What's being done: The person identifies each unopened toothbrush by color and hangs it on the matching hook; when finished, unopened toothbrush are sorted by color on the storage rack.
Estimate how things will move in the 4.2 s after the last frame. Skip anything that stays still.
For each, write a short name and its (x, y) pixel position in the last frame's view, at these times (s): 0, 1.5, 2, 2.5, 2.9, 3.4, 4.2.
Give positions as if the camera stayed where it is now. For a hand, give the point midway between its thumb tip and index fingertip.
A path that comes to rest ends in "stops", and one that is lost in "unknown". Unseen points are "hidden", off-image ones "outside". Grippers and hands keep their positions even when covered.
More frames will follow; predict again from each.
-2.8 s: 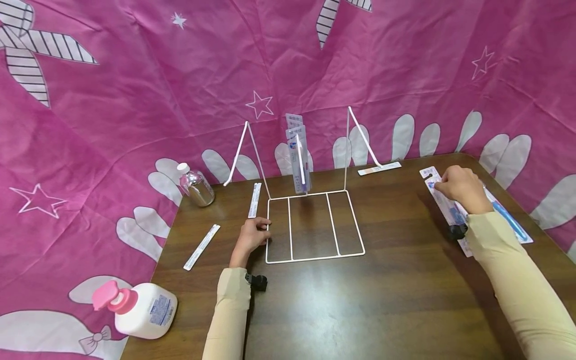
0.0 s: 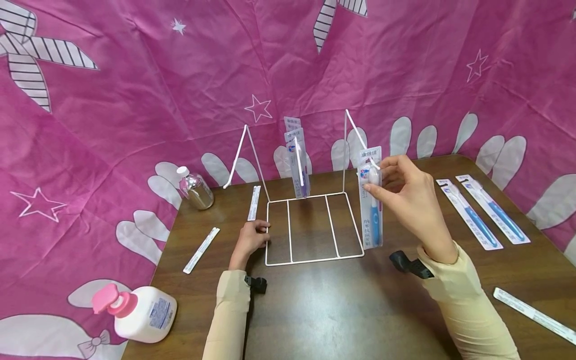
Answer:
blue toothbrush in blister pack: (371, 199) (350, 152) (342, 143) stops
right hand: (372, 178) (349, 129) (350, 134) (359, 155) (372, 171) (408, 173) (446, 184)

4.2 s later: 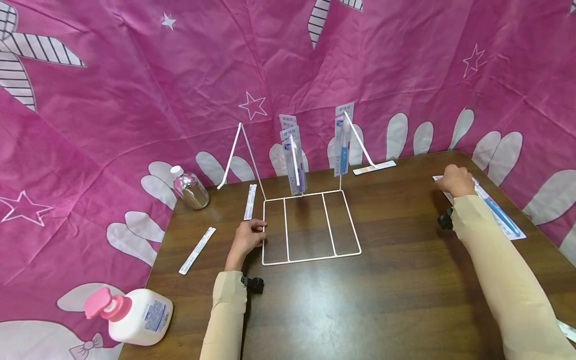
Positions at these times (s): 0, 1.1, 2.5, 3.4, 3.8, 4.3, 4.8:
blue toothbrush in blister pack: (453, 199) (452, 197) (429, 185) (409, 199) (398, 205) (385, 205) (373, 196)
right hand: (442, 181) (451, 181) (429, 156) (409, 174) (395, 185) (381, 185) (372, 176)

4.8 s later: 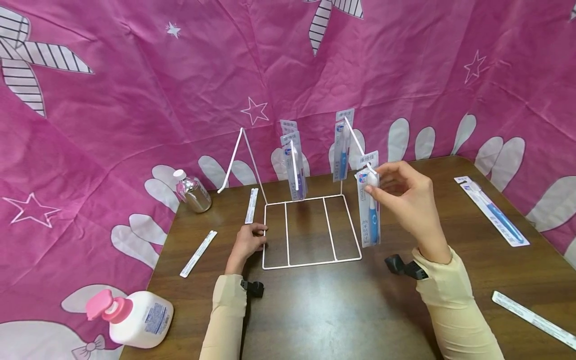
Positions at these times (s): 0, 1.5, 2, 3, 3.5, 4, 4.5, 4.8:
blue toothbrush in blister pack: (369, 201) (349, 160) (347, 156) (345, 151) stops
blue toothbrush in blister pack: (491, 211) (491, 211) (491, 211) (491, 211) (491, 211) (491, 211) (491, 211) (467, 186)
right hand: (370, 180) (349, 138) (347, 136) (369, 156) (413, 159) (453, 167) (474, 184) (481, 185)

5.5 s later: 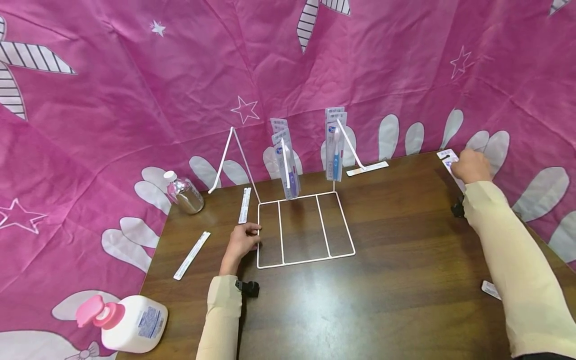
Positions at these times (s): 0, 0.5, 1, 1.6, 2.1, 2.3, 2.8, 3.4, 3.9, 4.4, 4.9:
blue toothbrush in blister pack: (457, 177) (445, 173) (428, 171) (412, 171) (398, 177) (392, 182) (386, 190) (372, 202) (369, 198) (359, 188) (349, 172)
right hand: (460, 165) (442, 154) (428, 147) (413, 144) (397, 152) (393, 159) (386, 175) (369, 189) (364, 185) (357, 173) (348, 154)

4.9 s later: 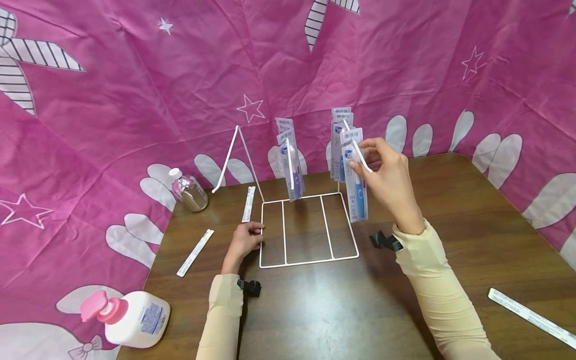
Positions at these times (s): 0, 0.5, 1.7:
blue toothbrush in blister pack: (355, 177) (350, 163) (344, 156)
right hand: (354, 156) (347, 140) (348, 140)

